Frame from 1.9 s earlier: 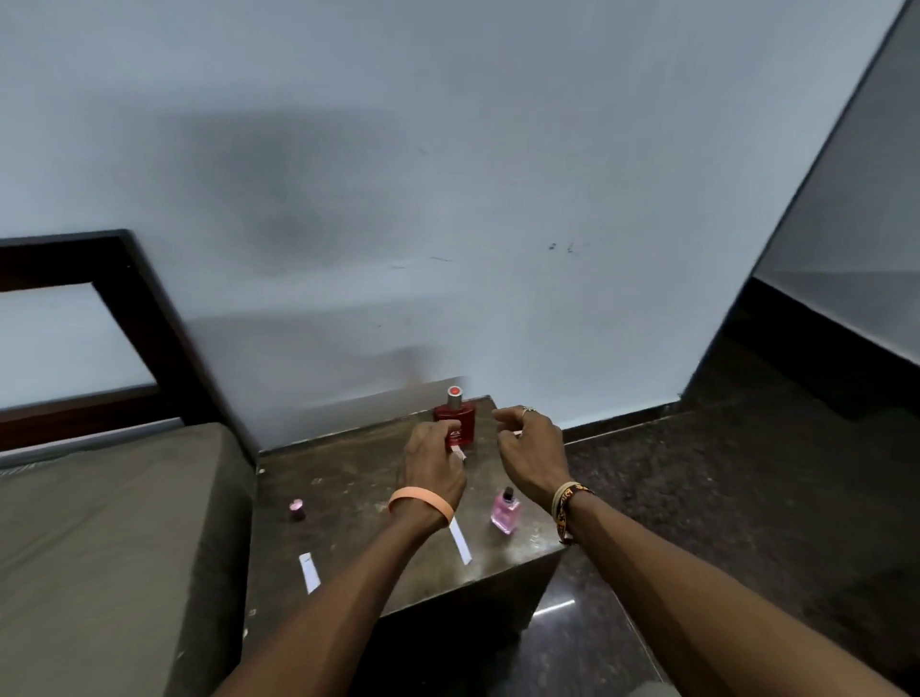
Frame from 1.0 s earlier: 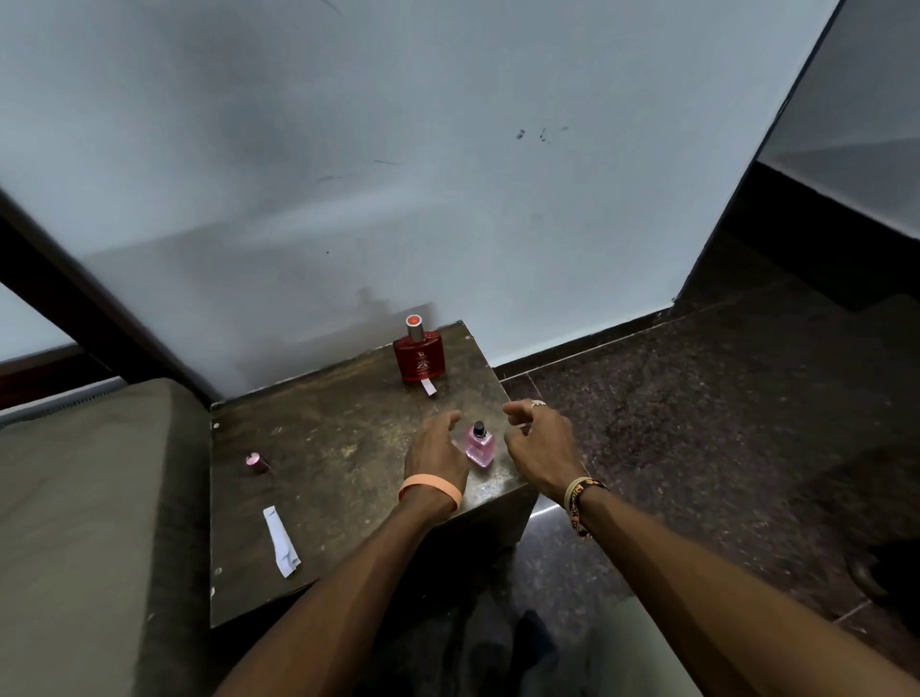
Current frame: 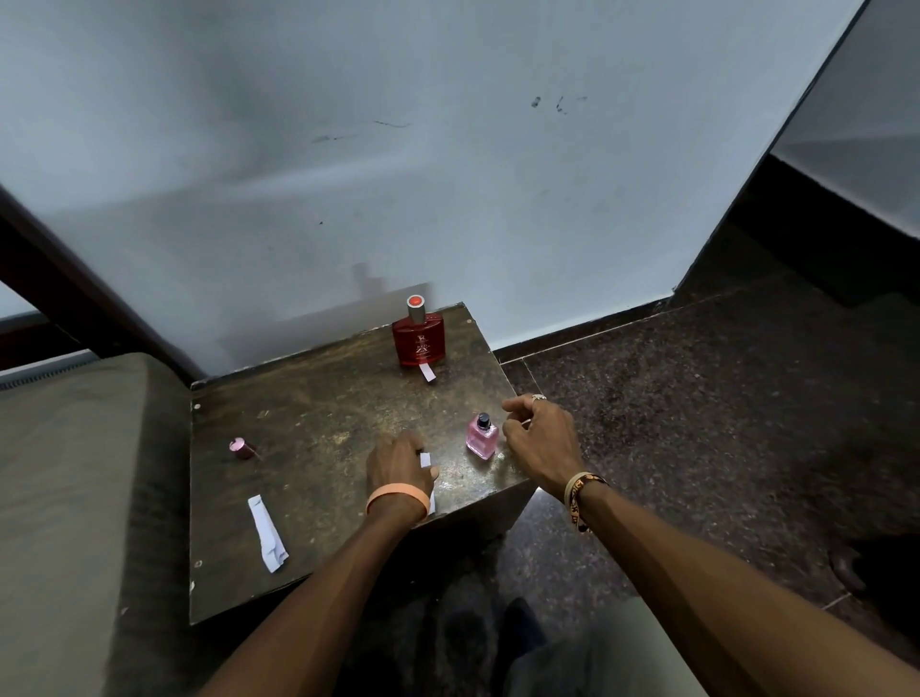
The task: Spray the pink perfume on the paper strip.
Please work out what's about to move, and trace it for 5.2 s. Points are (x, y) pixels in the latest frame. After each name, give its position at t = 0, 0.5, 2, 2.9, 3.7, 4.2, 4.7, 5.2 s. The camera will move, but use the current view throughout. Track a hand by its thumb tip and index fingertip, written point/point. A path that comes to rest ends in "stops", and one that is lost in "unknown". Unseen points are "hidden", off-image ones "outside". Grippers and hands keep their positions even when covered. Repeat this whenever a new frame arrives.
pink perfume bottle: (483, 437) (483, 437) (483, 437) hidden (470, 434) (435, 385) (398, 492) (282, 523)
white paper strip: (428, 481) (429, 468) (385, 404) (397, 492) (428, 474) (357, 466) (66, 526) hidden
left hand: (434, 470)/(426, 454) (425, 468)/(420, 459) (377, 330)/(359, 316) (390, 443)/(385, 447) (433, 452)/(432, 448) (367, 391)/(363, 387) (174, 324)/(197, 301) (123, 294)/(173, 273)
right hand: (513, 421)/(505, 406) (520, 423)/(511, 406) (382, 380)/(393, 337) (420, 491)/(426, 463) (458, 435)/(460, 427) (418, 371)/(418, 353) (369, 521)/(325, 285) (194, 607)/(8, 408)

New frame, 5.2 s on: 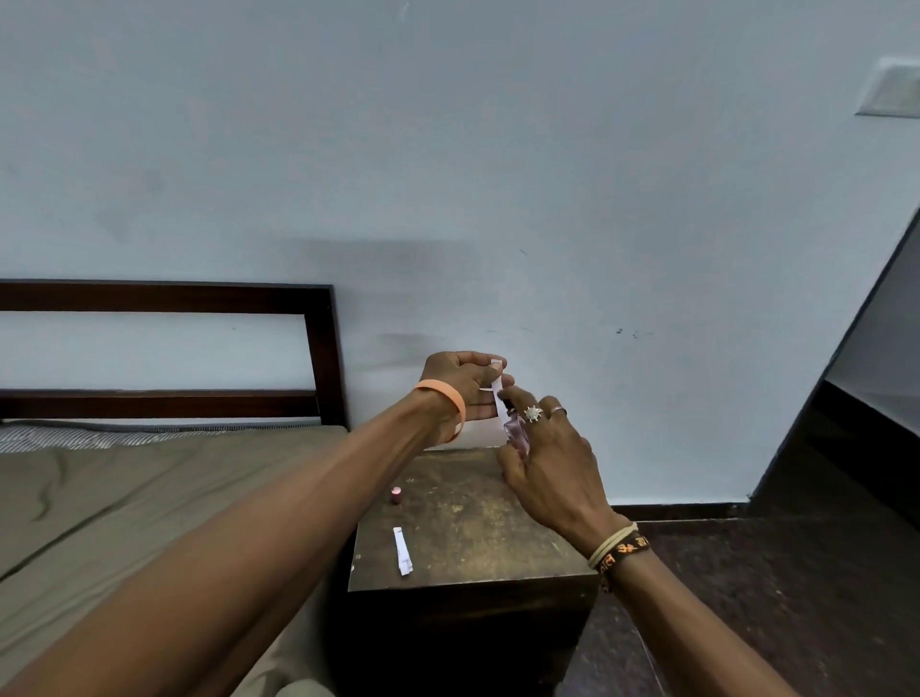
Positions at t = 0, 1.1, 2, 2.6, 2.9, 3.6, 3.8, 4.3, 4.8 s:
pink perfume bottle: (517, 434) (508, 459) (509, 443) (527, 529) (534, 565) (559, 528) (561, 528) (557, 535) (557, 535)
white paper strip: (499, 394) (490, 412) (494, 429) (480, 512) (494, 562) (536, 529) (538, 531) (497, 512) (374, 507)
left hand: (500, 370)/(504, 368) (487, 390)/(494, 386) (494, 403)/(497, 397) (480, 488)/(487, 484) (494, 539)/(501, 536) (537, 515)/(544, 509) (539, 517)/(546, 510) (497, 499)/(503, 494) (371, 493)/(378, 488)
right hand: (505, 436)/(501, 380) (501, 462)/(493, 408) (500, 443)/(495, 398) (509, 535)/(518, 502) (520, 568)/(522, 551) (549, 530)/(547, 517) (550, 530)/(551, 516) (543, 507)/(552, 471) (406, 497)/(406, 481)

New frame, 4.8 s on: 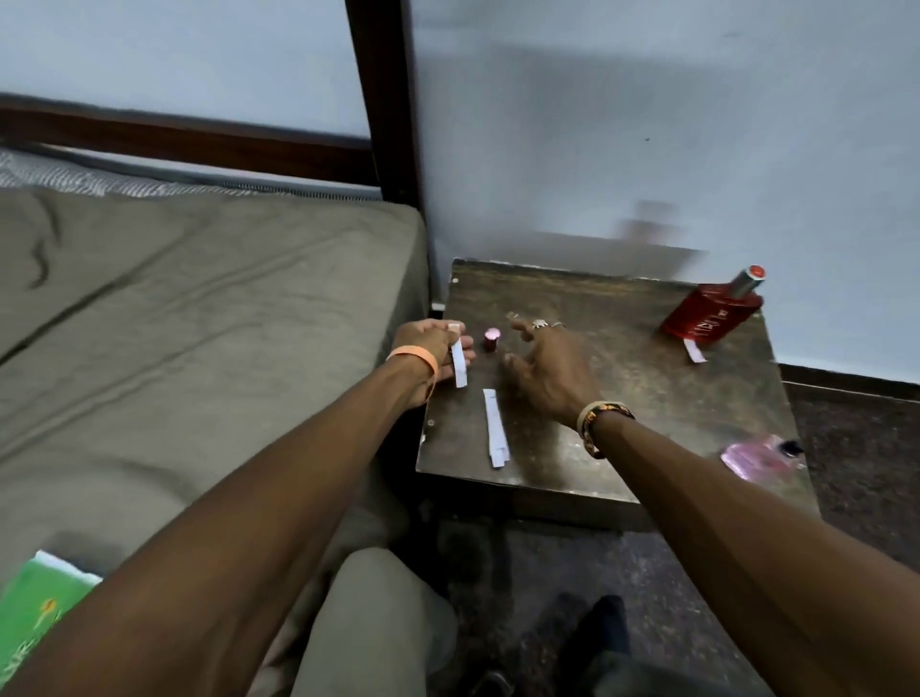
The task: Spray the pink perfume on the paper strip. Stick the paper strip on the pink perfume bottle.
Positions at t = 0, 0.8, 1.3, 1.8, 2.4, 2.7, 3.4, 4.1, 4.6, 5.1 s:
small pink bottle cap: (492, 339) (681, 344) (859, 430) (820, 446) (800, 447) stops
white paper strip: (459, 359) (641, 365) (814, 457) (779, 468) (749, 446) (781, 462) outside outside outside outside
left hand: (455, 337)/(467, 332) (639, 339)/(657, 330) (832, 426)/(844, 424) (798, 442)/(804, 439) (764, 430)/(785, 426) (792, 446)/(803, 419) (708, 385)/(705, 413) (752, 373)/(757, 378) (765, 349)/(751, 333) (804, 342)/(776, 338)
right hand: (510, 353)/(511, 323) (677, 355)/(669, 318) (856, 445)/(833, 401) (817, 460)/(798, 416) (831, 445)/(833, 404) (816, 420)/(801, 443) outside outside outside outside

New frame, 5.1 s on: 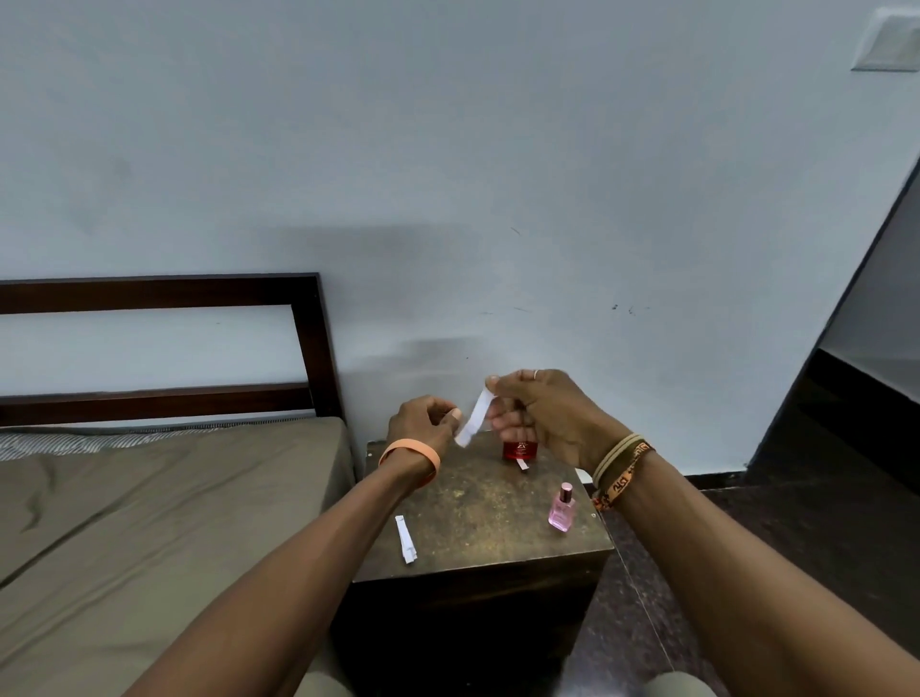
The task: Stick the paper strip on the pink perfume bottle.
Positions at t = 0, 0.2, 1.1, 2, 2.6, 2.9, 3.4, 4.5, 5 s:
white paper strip: (474, 417) (491, 435) (504, 434) (466, 398) (480, 406) (487, 423) (494, 407) (494, 427) (478, 423)
left hand: (456, 410)/(455, 413) (455, 409)/(455, 411) (459, 397)/(457, 400) (445, 381)/(446, 383) (451, 387)/(450, 389) (454, 393)/(453, 394) (453, 378)/(452, 378) (451, 385)/(449, 384) (452, 390)/(452, 390)
right hand: (487, 391)/(491, 404) (492, 410)/(498, 426) (509, 414)/(517, 430) (470, 366)/(473, 378) (490, 372)/(492, 385) (495, 391)/(498, 401) (495, 370)/(494, 383) (503, 392)/(504, 403) (492, 394)/(493, 407)

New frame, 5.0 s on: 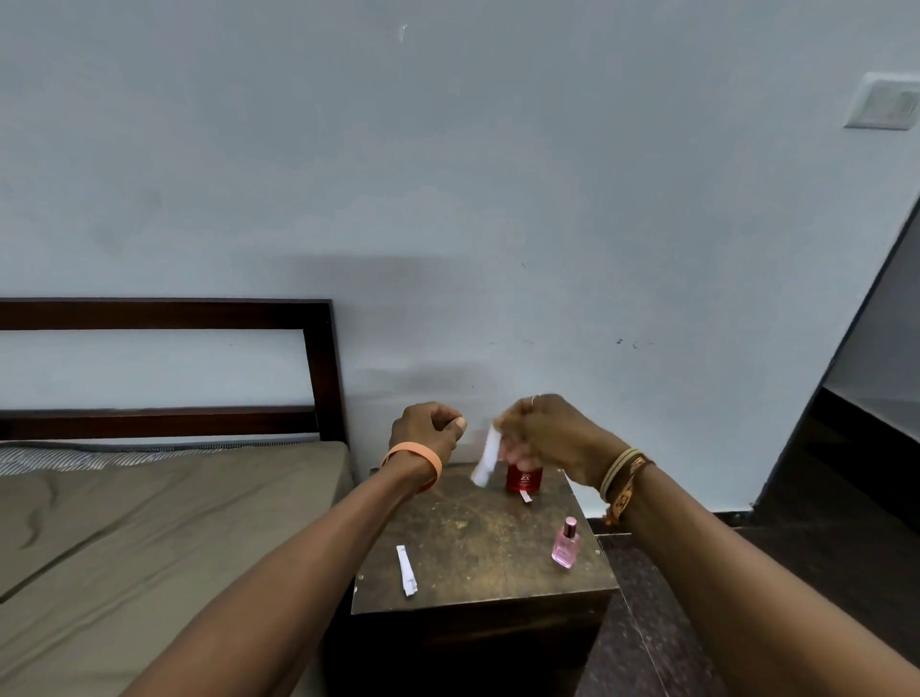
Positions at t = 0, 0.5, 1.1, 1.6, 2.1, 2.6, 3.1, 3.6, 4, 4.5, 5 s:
white paper strip: (487, 454) (502, 456) (524, 489) (498, 453) (492, 451) (490, 453) (488, 444) (500, 477) (481, 518) (453, 516) (438, 510)
left hand: (461, 420)/(460, 420) (464, 423)/(463, 425) (466, 418)/(464, 417) (470, 423)/(470, 424) (470, 429)/(470, 431) (467, 431)/(467, 433) (464, 425)/(463, 425) (463, 441)/(462, 441) (457, 470)/(459, 472) (442, 498)/(444, 498) (436, 495)/(436, 493)
right hand: (501, 426)/(502, 439) (505, 429)/(506, 443) (517, 448)/(519, 462) (510, 434)/(506, 447) (503, 429)/(503, 436) (498, 428)/(500, 436) (497, 414)/(498, 418) (504, 456)/(508, 468) (487, 491)/(486, 501) (457, 501)/(459, 507) (438, 492)/(438, 496)

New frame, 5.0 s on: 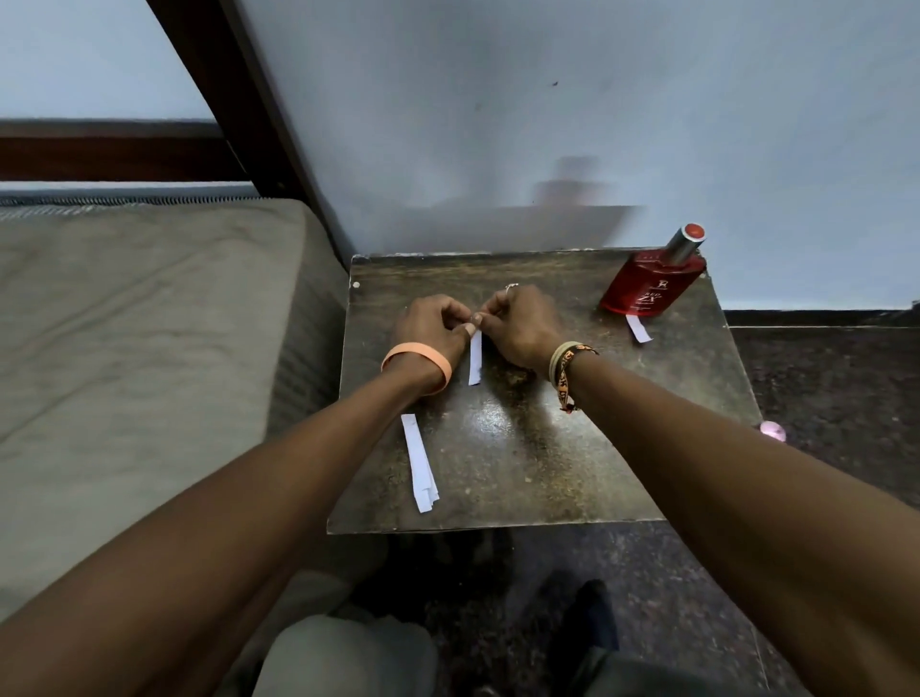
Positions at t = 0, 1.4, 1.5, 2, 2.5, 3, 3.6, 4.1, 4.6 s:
small pink bottle cap: (770, 433) (770, 433) (770, 433) (770, 433) (770, 433) (765, 435) (758, 439) (751, 440) (744, 442)
left hand: (472, 324)/(472, 320) (477, 329)/(481, 311) (475, 328)/(479, 311) (474, 332)/(477, 315) (547, 359)/(538, 321) (795, 483)/(744, 373) (764, 467)/(757, 451) (757, 458)/(747, 457) (738, 456)/(752, 427)
right hand: (477, 315)/(477, 323) (483, 326)/(481, 315) (484, 326)/(482, 316) (484, 329)/(482, 318) (607, 307)/(601, 298) (754, 435)/(753, 377) (780, 447)/(773, 429) (755, 439)/(759, 418) (742, 437)/(761, 428)

